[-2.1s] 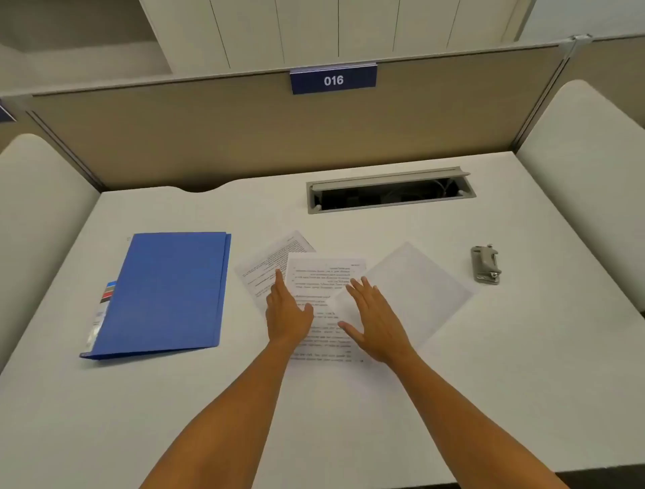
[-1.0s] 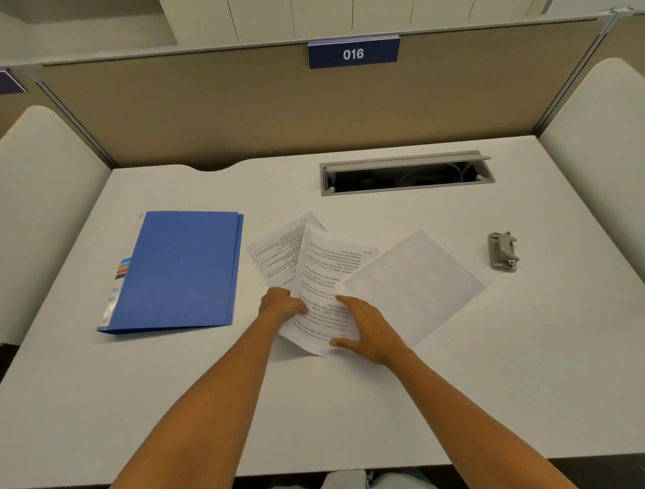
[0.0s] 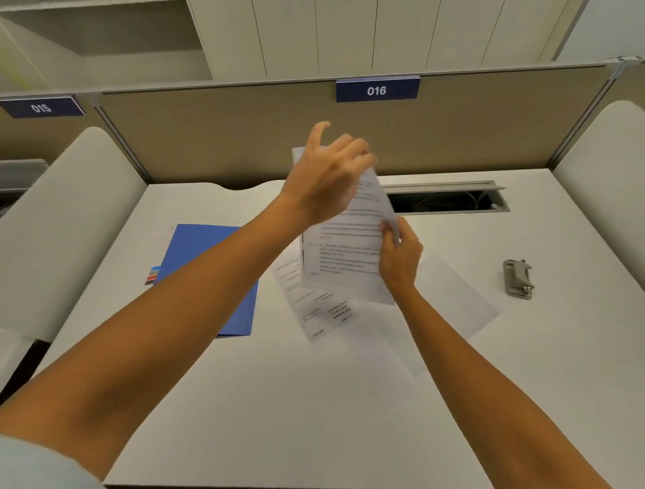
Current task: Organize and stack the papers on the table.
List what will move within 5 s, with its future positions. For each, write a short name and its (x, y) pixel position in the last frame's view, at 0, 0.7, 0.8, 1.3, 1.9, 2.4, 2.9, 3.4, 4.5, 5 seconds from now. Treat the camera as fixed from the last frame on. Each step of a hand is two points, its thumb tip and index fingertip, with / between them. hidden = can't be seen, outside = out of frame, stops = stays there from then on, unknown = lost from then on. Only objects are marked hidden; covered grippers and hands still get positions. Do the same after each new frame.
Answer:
densely printed paper sheets: (346, 230) (431, 280) (418, 281) (405, 297) (386, 312) (384, 298) (397, 326) (410, 351) hidden hidden
printed paper with title heading: (312, 300) (312, 300) (312, 300) (332, 257) (330, 232) (320, 222) (374, 290) (369, 290) (383, 254) (386, 263)
left hand: (353, 178)/(361, 165) (340, 308)/(298, 303) (342, 310)/(297, 309) (336, 318)/(303, 316) (307, 233)/(306, 233) (326, 236)/(330, 225) (355, 261)/(359, 237) (367, 264)/(364, 250) (357, 254)/(310, 230) (344, 286)/(342, 281)
right hand: (392, 225)/(385, 229) (442, 302)/(441, 298) (439, 304)/(437, 300) (434, 310)/(430, 307) (424, 311)/(420, 313) (421, 296)/(414, 299) (395, 300)/(386, 303) (387, 303)/(377, 308) (394, 295)/(390, 290) (400, 294)/(407, 287)

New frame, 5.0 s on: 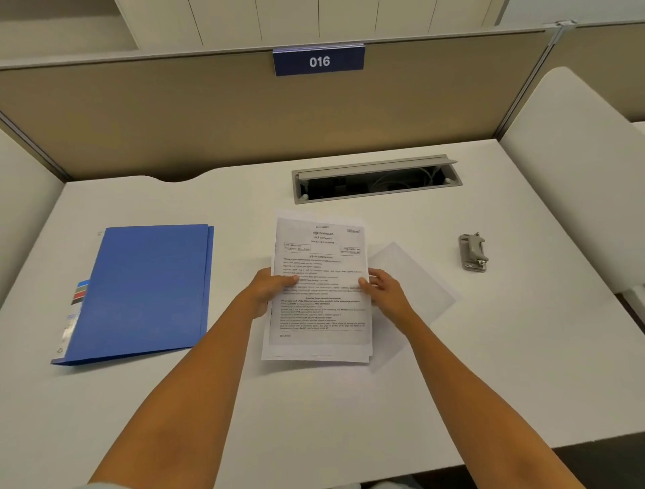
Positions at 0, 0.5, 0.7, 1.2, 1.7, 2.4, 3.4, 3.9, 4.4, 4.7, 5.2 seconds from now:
printed paper with title heading: (319, 288) (307, 310) (303, 312) (300, 317) (303, 320) (303, 321) hidden hidden (281, 350) (284, 322) (290, 282)
mostly blank paper with a few printed lines: (409, 292) (409, 292) (409, 292) (409, 292) (388, 317) (381, 204) (295, 331) (291, 334) (300, 341) (289, 331) (312, 337)
left hand: (301, 281)/(299, 276) (287, 302)/(284, 298) (284, 305)/(279, 300) (280, 311)/(274, 307) (281, 315)/(277, 309) (281, 316)/(276, 311) (273, 302)/(274, 309) (262, 292)/(271, 306) (240, 288)/(273, 305) (245, 282)/(274, 305) (294, 327)/(282, 319)
right hand: (360, 283)/(367, 274) (408, 299)/(441, 281) (408, 299)/(440, 283) (408, 300)/(438, 275) (407, 300)/(429, 283) (418, 189)/(416, 182) (347, 355)/(323, 343) (348, 335)/(337, 327) (383, 274)/(386, 269) (370, 281)/(370, 272) (361, 262)/(357, 268)

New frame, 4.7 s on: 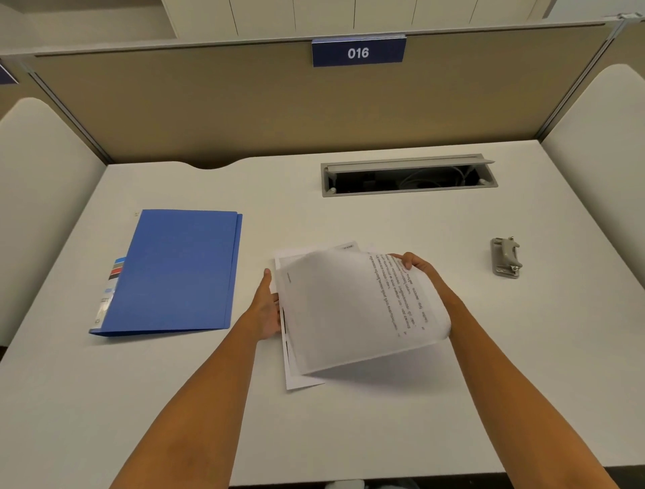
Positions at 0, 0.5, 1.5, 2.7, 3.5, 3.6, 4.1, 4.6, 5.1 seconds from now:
printed paper with title heading: (307, 313) (315, 274) hidden hidden hidden hidden hidden hidden hidden
mostly blank paper with a few printed lines: (358, 308) (358, 331) (327, 291) (355, 262) (380, 214) (379, 229) (376, 246) (379, 246) (381, 243)
blank white paper sheet: hidden hidden (396, 329) (418, 358) hidden hidden hidden hidden hidden
left hand: (272, 270)/(297, 295) (317, 318)/(305, 309) (295, 301)/(292, 299) (328, 267)/(309, 266) (358, 217)/(347, 201) (359, 220)/(348, 204) (359, 236)/(344, 217) (360, 240)/(345, 219) (363, 244)/(353, 225)
right hand: (397, 278)/(397, 269) (388, 259)/(384, 264) (392, 302)/(417, 291) (387, 268)/(391, 254) (399, 227)/(412, 215) (397, 230)/(411, 215) (394, 246)/(408, 227) (399, 255)/(408, 237) (399, 252)/(409, 234)

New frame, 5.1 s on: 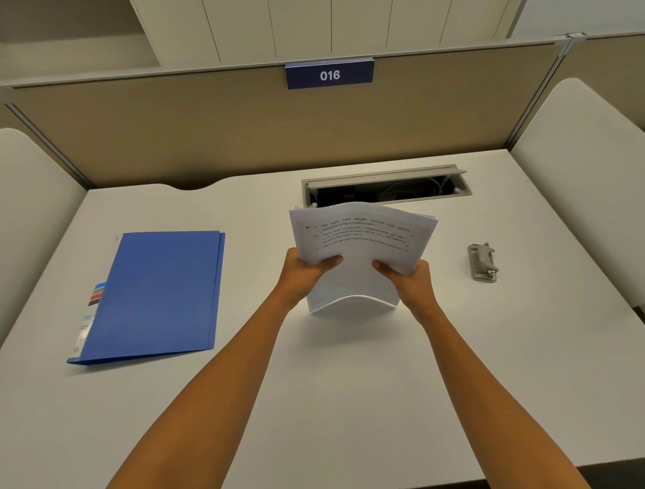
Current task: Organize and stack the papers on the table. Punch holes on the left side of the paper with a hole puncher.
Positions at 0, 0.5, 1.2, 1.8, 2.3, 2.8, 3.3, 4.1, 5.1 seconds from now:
mostly blank paper with a few printed lines: (358, 255) (357, 258) (375, 295) (385, 305) (385, 307) (385, 307) (385, 307) (385, 307) (376, 309)
grey metal hole puncher: (483, 262) (483, 262) (483, 262) (483, 262) (483, 262) (482, 259) (431, 247) (313, 290) (304, 298)
left hand: (340, 257)/(330, 239) (341, 269)/(330, 250) (341, 291)/(327, 277) (350, 322)/(341, 293) (350, 324)/(342, 296) (350, 325)/(342, 296) (349, 325)/(342, 296) (318, 284)/(306, 284) (305, 296)/(294, 295)
right hand: (376, 263)/(385, 245) (374, 268)/(384, 250) (396, 281)/(402, 277) (402, 283)/(409, 288) (470, 263)/(498, 259) (481, 272)/(502, 266) (428, 261)/(430, 267) (331, 297)/(347, 281) (385, 306)/(410, 303)

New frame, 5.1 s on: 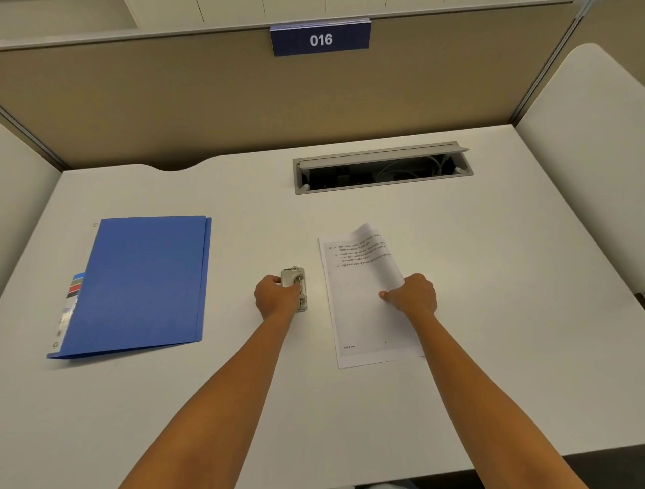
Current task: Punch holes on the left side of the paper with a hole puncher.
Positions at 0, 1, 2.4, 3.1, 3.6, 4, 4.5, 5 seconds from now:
mostly blank paper with a few printed lines: (370, 297) (372, 244) (362, 256) (352, 279) (342, 282) stops
left hand: (296, 285)/(284, 284) (350, 242)/(344, 231) (314, 240)/(316, 245) (291, 278)/(280, 282) (292, 281)/(284, 284) (292, 271)/(281, 282) (305, 250)/(293, 236) (323, 262)/(305, 240)
right hand: (380, 295)/(405, 291) (404, 245)/(404, 228) (384, 248)/(386, 247) (369, 266)/(371, 266) (357, 270)/(360, 268) (354, 272)/(357, 270) (361, 257)/(366, 275) (362, 257)/(364, 272)

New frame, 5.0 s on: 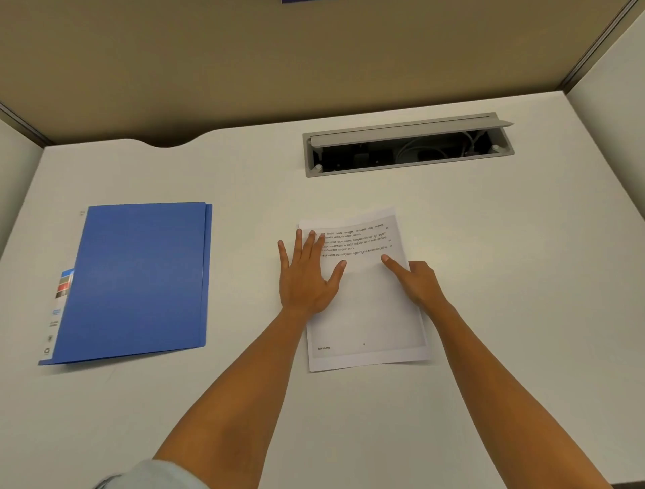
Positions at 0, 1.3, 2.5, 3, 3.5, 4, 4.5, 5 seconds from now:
mostly blank paper with a few printed lines: (361, 289) (363, 287) (421, 261) (473, 231) (497, 209) (413, 227) (389, 264) (406, 262)
grey metal hole puncher: hidden (314, 281) (330, 290) (419, 305) (440, 296) (465, 285) (488, 275) (488, 275)
left hand: (340, 261)/(319, 234) (317, 267)/(310, 231) (329, 279)/(324, 281) (406, 290)/(408, 288) (482, 284)/(489, 278) (349, 261)/(357, 255) (259, 282)/(256, 264) (206, 338)/(199, 284)
right hand: (385, 257)/(386, 272) (385, 262)/(387, 268) (461, 260)/(457, 255) (504, 248)/(499, 239) (524, 234)/(516, 224) (449, 232)/(445, 226) (421, 250)/(423, 249) (437, 250)/(443, 249)

